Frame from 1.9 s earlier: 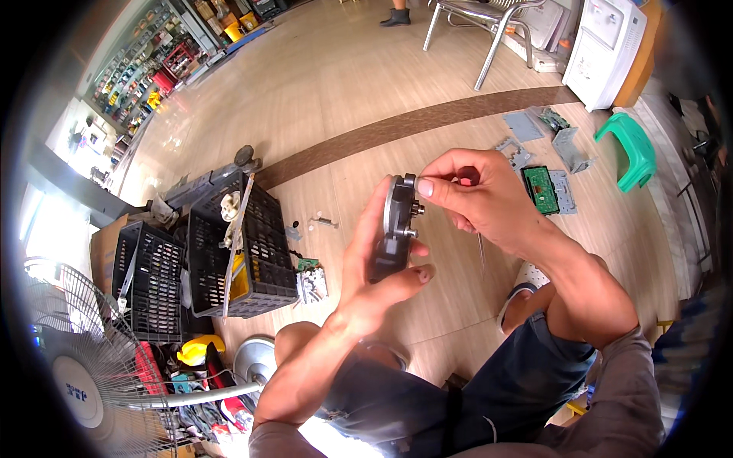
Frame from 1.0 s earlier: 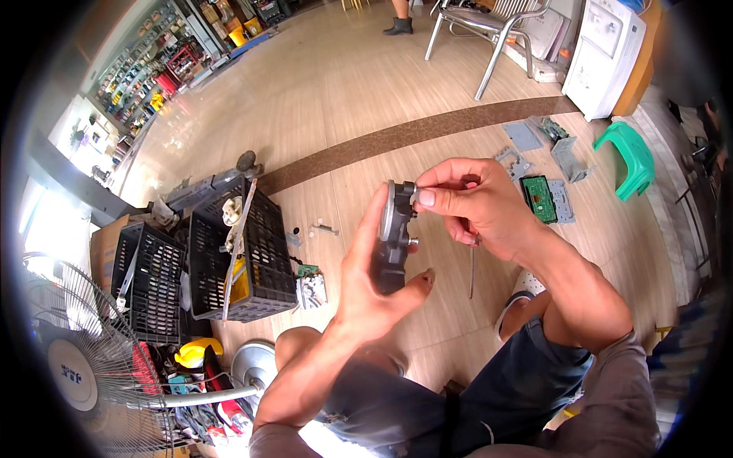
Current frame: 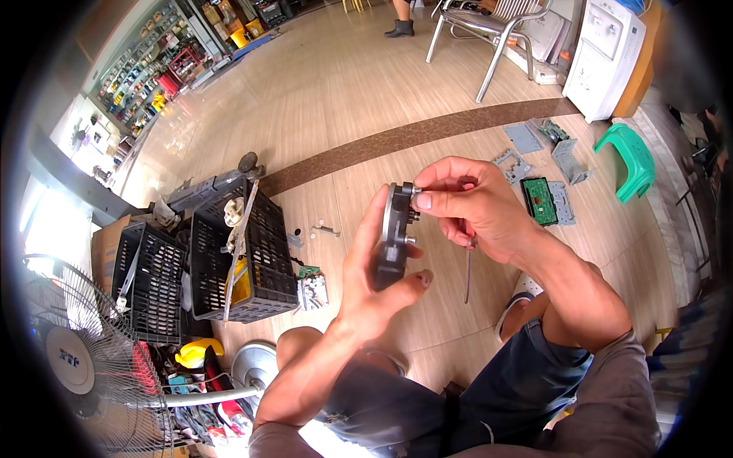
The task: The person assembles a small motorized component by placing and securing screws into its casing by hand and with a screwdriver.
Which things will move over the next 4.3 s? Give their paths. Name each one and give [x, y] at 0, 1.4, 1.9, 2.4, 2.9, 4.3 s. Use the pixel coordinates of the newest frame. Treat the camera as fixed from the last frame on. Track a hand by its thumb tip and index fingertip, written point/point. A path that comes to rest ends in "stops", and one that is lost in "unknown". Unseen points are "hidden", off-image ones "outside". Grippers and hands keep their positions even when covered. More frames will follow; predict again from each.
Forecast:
black motor assembly with gray metal can: [393, 237] [395, 230] [391, 233] [391, 233] [390, 234] [399, 275]
red-handled screwdriver: [470, 242] [471, 231] [466, 192] [462, 191] [461, 192] [464, 219]
small silver screw: [416, 190] [413, 191] [412, 190] [411, 191] [410, 191] [408, 214]
left hand: [423, 281]/[384, 189] [413, 274]/[383, 192] [415, 278]/[383, 191] [401, 280]/[383, 192] [406, 279]/[382, 192] [401, 252]/[390, 199]
right hand: [423, 198]/[422, 191] [419, 191]/[419, 200] [420, 198]/[418, 193] [417, 198]/[416, 190] [417, 199]/[414, 191] [416, 217]/[415, 210]

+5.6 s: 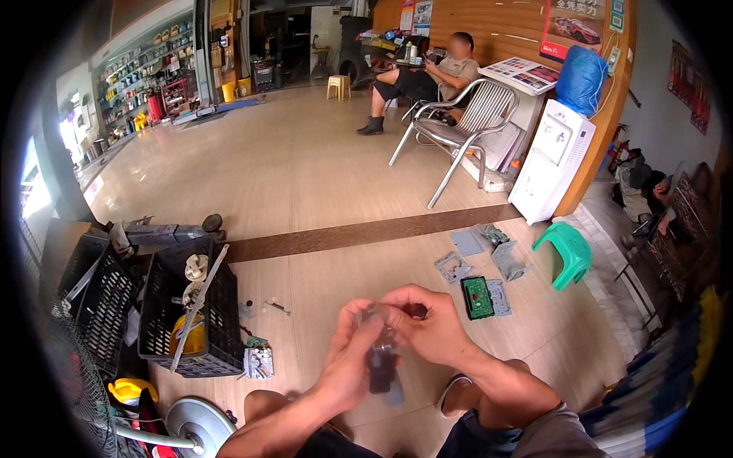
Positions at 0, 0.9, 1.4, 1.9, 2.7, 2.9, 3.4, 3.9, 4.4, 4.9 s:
black motor assembly with gray metal can: [381, 361] [350, 351] [358, 351] [359, 351] [360, 351] [363, 348] [367, 339] [365, 343] [359, 345] [358, 343]
red-handled screwdriver: [418, 311] hidden hidden hidden hidden hidden [404, 310] [403, 316] [400, 317] [394, 314]
left hand: [370, 309]/[378, 308] [336, 303]/[360, 312] [343, 305]/[370, 319] unknown
right hand: [384, 308]/[383, 304] [353, 315]/[354, 308] [357, 311]/[360, 307] [358, 312]/[361, 307] [362, 313]/[365, 307] [366, 311]/[369, 304] [377, 300]/[380, 294] [372, 306]/[375, 300] [369, 308]/[372, 300] [364, 306]/[367, 299]

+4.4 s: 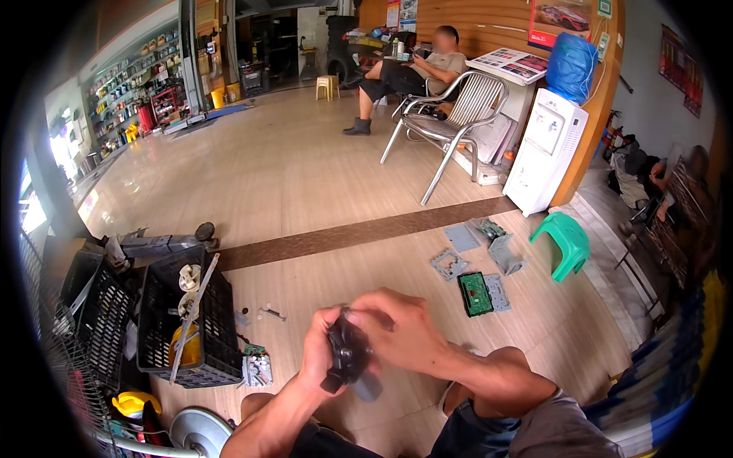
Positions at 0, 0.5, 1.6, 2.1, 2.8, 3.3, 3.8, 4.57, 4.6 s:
red-handled screwdriver: [387, 323] [381, 319] [378, 307] [387, 307] [397, 310] [392, 307] stops
small silver screw: hidden hidden [334, 303] [345, 304] stops
left hand: [335, 304]/[359, 323] [333, 305]/[359, 325] [318, 305]/[351, 315] [325, 297]/[360, 314] [331, 300]/[360, 309] [321, 296]/[357, 308] stops
right hand: [354, 315]/[357, 307] [349, 313]/[352, 305] [340, 304]/[348, 302] [358, 308]/[356, 300] stops

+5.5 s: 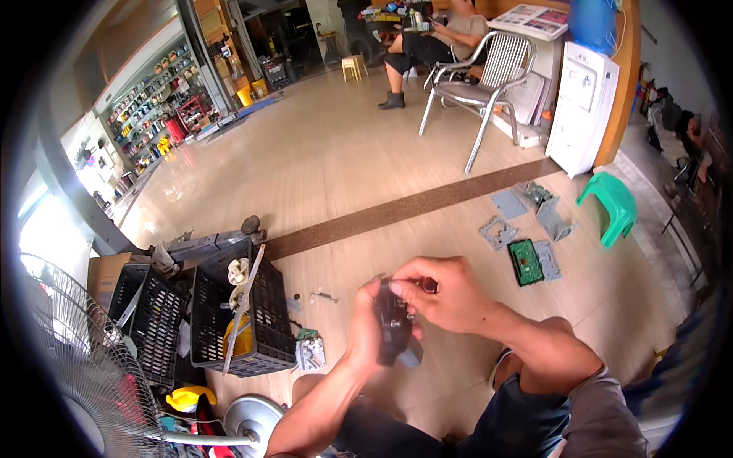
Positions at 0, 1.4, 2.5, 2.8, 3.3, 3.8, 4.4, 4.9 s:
black motor assembly with gray metal can: [393, 324] [390, 327] [382, 330] [374, 324] [377, 323] [387, 316] stops
red-handled screwdriver: [428, 285] [425, 293] [409, 292] [406, 278] [412, 282] [431, 277] [439, 280] [440, 279]
small silver screw: [391, 283] hidden hidden [366, 284] [374, 284] [389, 276] [396, 278] [396, 275]
left hand: [371, 280]/[407, 290] [376, 281]/[411, 291] [365, 288]/[392, 296] [352, 279]/[385, 283] [357, 277]/[387, 282] [367, 268]/[397, 272] [376, 270]/[402, 271] [374, 270]/[401, 271]
right hand: [395, 288]/[396, 283] [394, 290]/[398, 285] [381, 288]/[396, 291] [376, 282]/[374, 279] [385, 286]/[387, 279] [401, 280]/[400, 276] stops

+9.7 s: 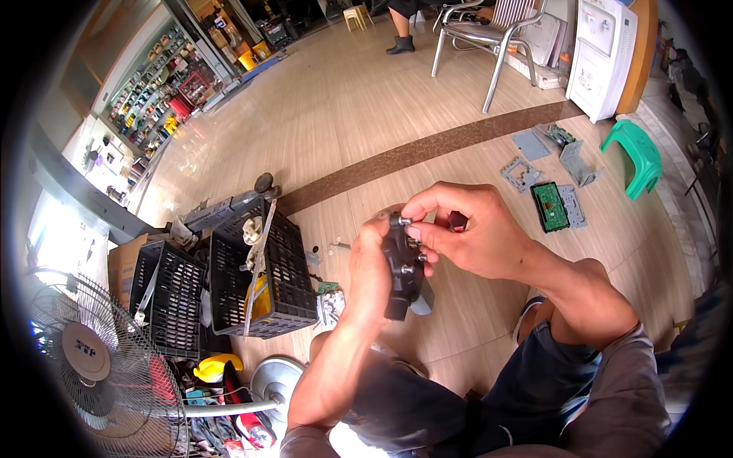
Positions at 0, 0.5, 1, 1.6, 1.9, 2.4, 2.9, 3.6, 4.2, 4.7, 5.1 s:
black motor assembly with gray metal can: [404, 268] [405, 267] [388, 254] [386, 247] [393, 246] [402, 248] [410, 249] [408, 266] [398, 261] [361, 239] [362, 223]
red-handled screwdriver: [457, 221] [456, 220] [451, 243] [442, 240] [469, 211] [473, 225] [474, 237] hidden hidden hidden [469, 299]
small silver screw: [404, 221] [403, 220] [382, 207] [380, 192] [373, 185] [387, 190] [400, 195] [394, 226] [383, 221] [330, 205] [333, 172]
left hand: [382, 214]/[413, 222] [380, 214]/[416, 217] [358, 211]/[389, 203] [352, 196]/[389, 195] [350, 194]/[400, 188] [360, 191]/[405, 182] [370, 200]/[417, 187] [375, 220]/[415, 210] [369, 220]/[404, 212] [321, 210]/[354, 194] [316, 181]/[363, 172]
right hand: [419, 229]/[410, 213] [414, 225]/[413, 221] [414, 257]/[407, 241] [402, 255]/[401, 244] [410, 228]/[410, 218] [430, 239]/[429, 230] [441, 245]/[441, 236] [437, 264]/[436, 250] [423, 258]/[421, 247] [409, 261]/[423, 247] [393, 284]/[401, 281]

